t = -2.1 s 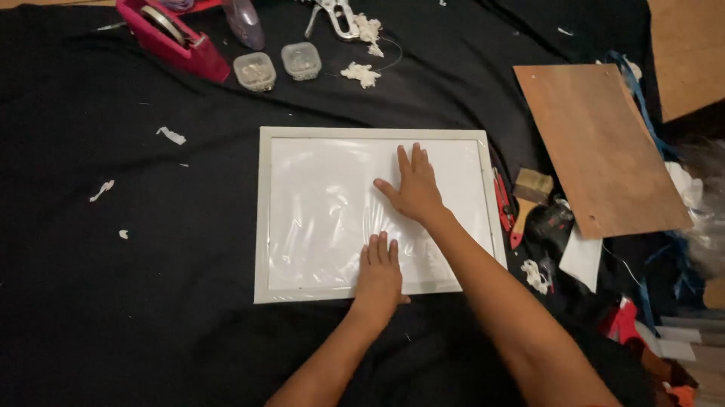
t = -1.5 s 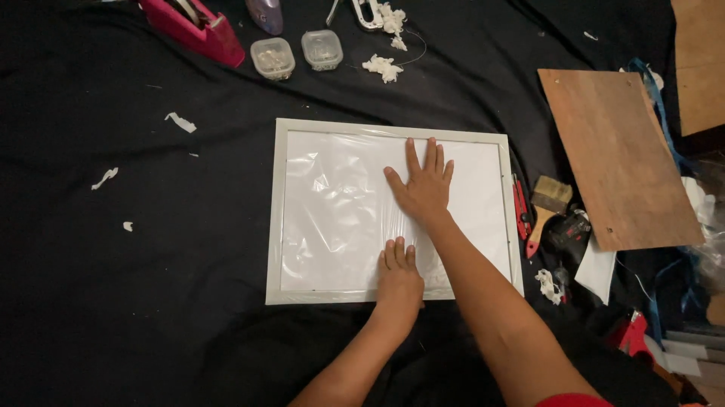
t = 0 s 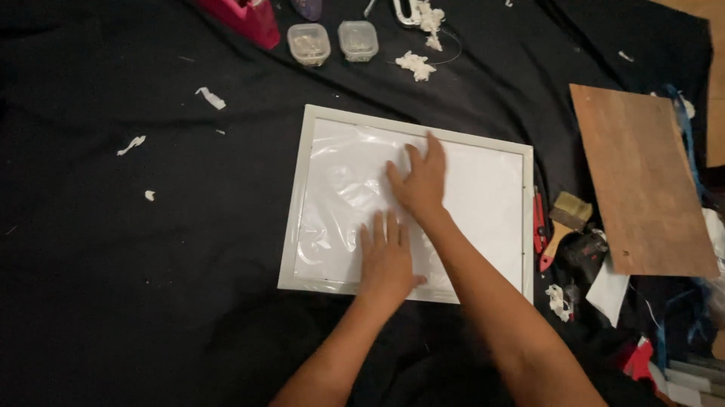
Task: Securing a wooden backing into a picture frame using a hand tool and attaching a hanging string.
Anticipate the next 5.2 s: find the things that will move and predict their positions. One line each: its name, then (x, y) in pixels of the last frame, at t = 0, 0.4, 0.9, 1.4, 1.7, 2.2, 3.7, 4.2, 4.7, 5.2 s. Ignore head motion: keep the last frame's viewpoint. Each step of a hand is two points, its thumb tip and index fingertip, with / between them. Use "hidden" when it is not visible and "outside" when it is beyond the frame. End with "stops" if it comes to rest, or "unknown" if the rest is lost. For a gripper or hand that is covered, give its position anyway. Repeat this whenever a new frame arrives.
left hand: (423, 283)/(402, 225) (402, 267)/(369, 218) (386, 251)/(369, 220) (378, 247)/(368, 219) (377, 246)/(368, 219) (397, 257)/(370, 222) (439, 302)/(447, 248) (434, 299)/(442, 247) (430, 301)/(433, 249) (429, 298)/(432, 247)
right hand: (389, 165)/(407, 146) (326, 165)/(346, 132) (326, 165)/(349, 132) (326, 164)/(350, 132) (327, 165)/(350, 133) (333, 170)/(348, 142) (466, 173)/(501, 143) (454, 172)/(489, 138) (457, 170)/(490, 138) (560, 201)/(585, 190)

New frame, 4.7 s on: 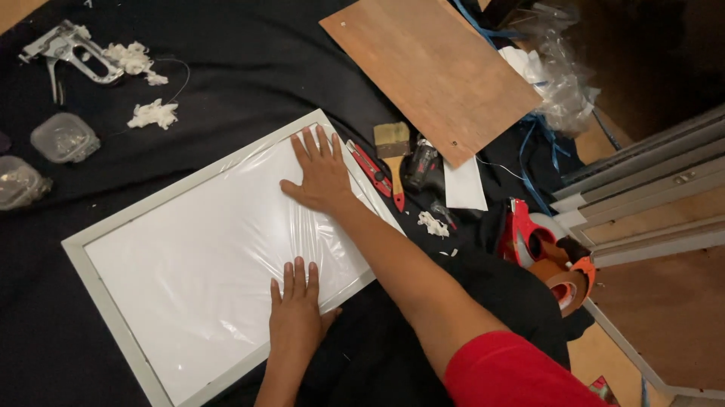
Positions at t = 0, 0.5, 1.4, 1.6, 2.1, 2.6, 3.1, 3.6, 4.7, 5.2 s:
wooden backing board: (431, 70) (431, 70) (425, 51) (309, 69) (188, 186) (252, 189) (285, 169) (355, 77) (389, 193) (408, 58)
left hand: (335, 312)/(309, 266) (333, 310)/(308, 264) (340, 304)/(315, 262) (300, 284)/(293, 246) (165, 295)/(155, 258) (224, 283)/(223, 267) (222, 322)/(237, 295) (259, 337)/(243, 289) (245, 326)/(258, 328) (260, 294)/(207, 262)
right hand: (285, 182)/(296, 135) (391, 155)/(408, 133) (454, 122)/(439, 106) (413, 155)/(386, 148) (368, 190)/(347, 193) (338, 151)/(358, 91) (315, 111)/(345, 97) (420, 139)/(393, 127) (403, 96)/(391, 41) (436, 44)/(441, 22)

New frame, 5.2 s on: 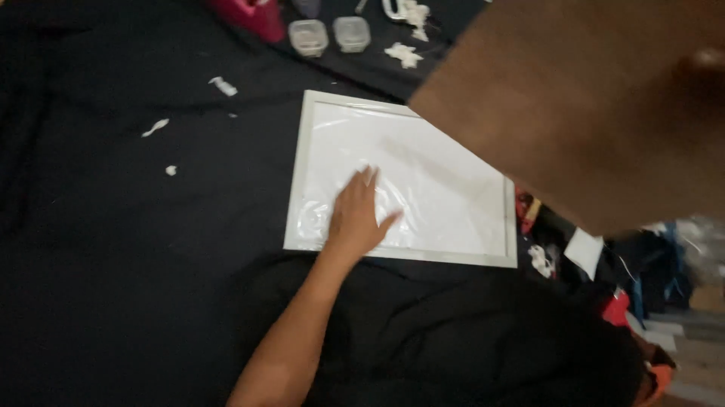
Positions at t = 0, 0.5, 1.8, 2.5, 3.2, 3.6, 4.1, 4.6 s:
wooden backing board: (589, 102) (474, 104) (381, 168) (385, 174) (379, 170) stops
left hand: (394, 215)/(371, 171) (392, 267)/(385, 231) (404, 256)/(402, 242) (404, 247)/(404, 220) (405, 249)/(399, 227) (261, 194)/(248, 196) (271, 209)/(254, 208) (273, 211)/(264, 208)
right hand: (640, 94)/(650, 80) (501, 68)/(516, 57) (399, 129)/(392, 94) (381, 144)/(383, 106) (388, 143)/(390, 103) (383, 145)/(386, 110) (384, 147)/(388, 104) (386, 149)/(388, 105)

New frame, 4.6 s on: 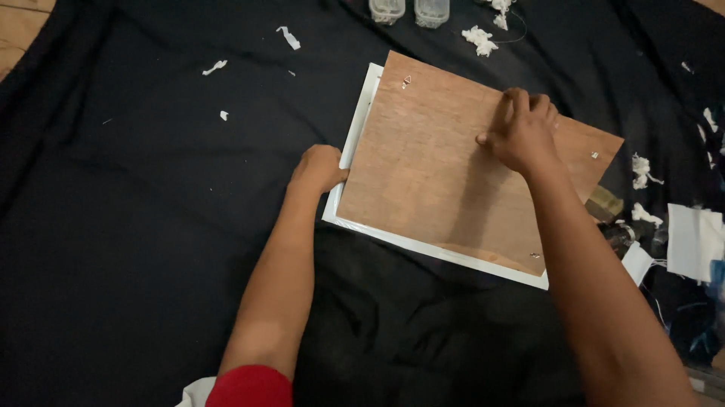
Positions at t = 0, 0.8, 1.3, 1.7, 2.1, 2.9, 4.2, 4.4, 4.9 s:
wooden backing board: (469, 165) (453, 175) (452, 170) (459, 176) (450, 173) (458, 180) (451, 177) stops
left hand: (348, 173)/(336, 167) (349, 180)/(328, 167) (347, 176)/(329, 164) (349, 178)/(333, 166) (374, 170)/(357, 132) (339, 111)/(335, 103) (351, 104)/(347, 115) (354, 104)/(346, 111) (355, 114)/(343, 107)
right hand: (488, 143)/(509, 96) (464, 145)/(474, 108) (445, 146)/(469, 104) (540, 190)/(546, 171) (552, 237)/(550, 233) (444, 144)/(455, 101) (427, 143)/(442, 95) (421, 144)/(433, 100) (416, 146)/(429, 100)

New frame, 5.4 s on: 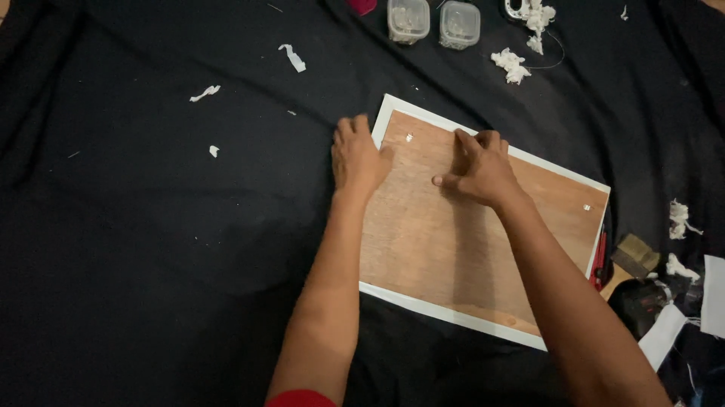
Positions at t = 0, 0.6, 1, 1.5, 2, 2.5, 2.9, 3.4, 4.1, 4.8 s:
white picture frame: (476, 223) (476, 223) (476, 223) (476, 223) (476, 223) (476, 223) (476, 223) (476, 223) (465, 219) (447, 213)
wooden backing board: (477, 222) (480, 226) (479, 225) (480, 226) (480, 227) (476, 226) (475, 227) (470, 229) (451, 215) (426, 207)
left hand: (388, 149)/(367, 126) (405, 147)/(390, 126) (404, 145)/(390, 126) (404, 146)/(391, 125) (405, 145)/(390, 126) (402, 147)/(386, 127) (391, 153)/(379, 121) (390, 156)/(375, 120) (378, 153)/(350, 146) (398, 165)/(370, 135)
right hand: (443, 182)/(459, 135) (443, 118)/(442, 100) (425, 120)/(430, 113) (433, 125)/(442, 115) (439, 125)/(442, 119) (443, 123)/(444, 112) (421, 158)/(426, 128) (437, 170)/(456, 137) (573, 280)/(576, 274) (529, 295)/(560, 278)

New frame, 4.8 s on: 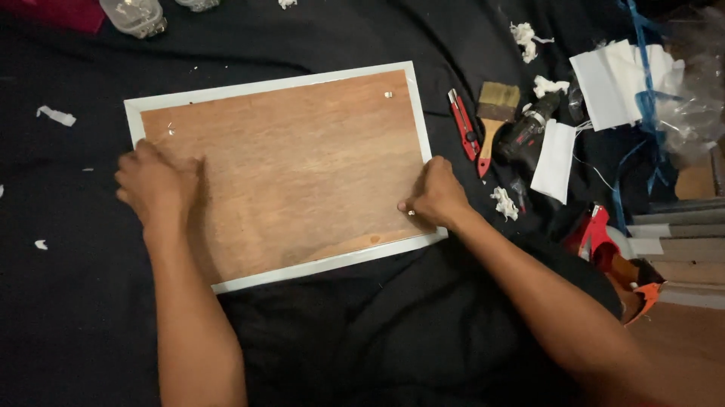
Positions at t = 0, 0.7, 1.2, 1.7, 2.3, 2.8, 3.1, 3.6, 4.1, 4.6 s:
white picture frame: (292, 172) (295, 176) (278, 174) (278, 174) (278, 174) (278, 174) (278, 174) (279, 165) (296, 169) (291, 176)
wooden backing board: (292, 172) (294, 176) (278, 174) (278, 174) (278, 174) (278, 174) (278, 174) (279, 165) (296, 169) (291, 176)
left hand: (193, 159)/(146, 147) (403, 213)/(359, 186) (423, 188)/(361, 150) (426, 184)/(362, 148) (430, 184)/(363, 150) (424, 183)/(360, 149) (423, 182)/(361, 147) (279, 193)/(244, 181) (167, 224)/(137, 234) (185, 222)/(124, 209)
right hand: (406, 206)/(430, 173) (428, 180)/(429, 179) (437, 193)/(442, 197) (422, 199)/(437, 204) (416, 191)/(425, 196) (417, 191)/(421, 193) (427, 193)/(432, 196) (414, 205)/(424, 195) (411, 198)/(428, 200) (412, 210)/(431, 201)

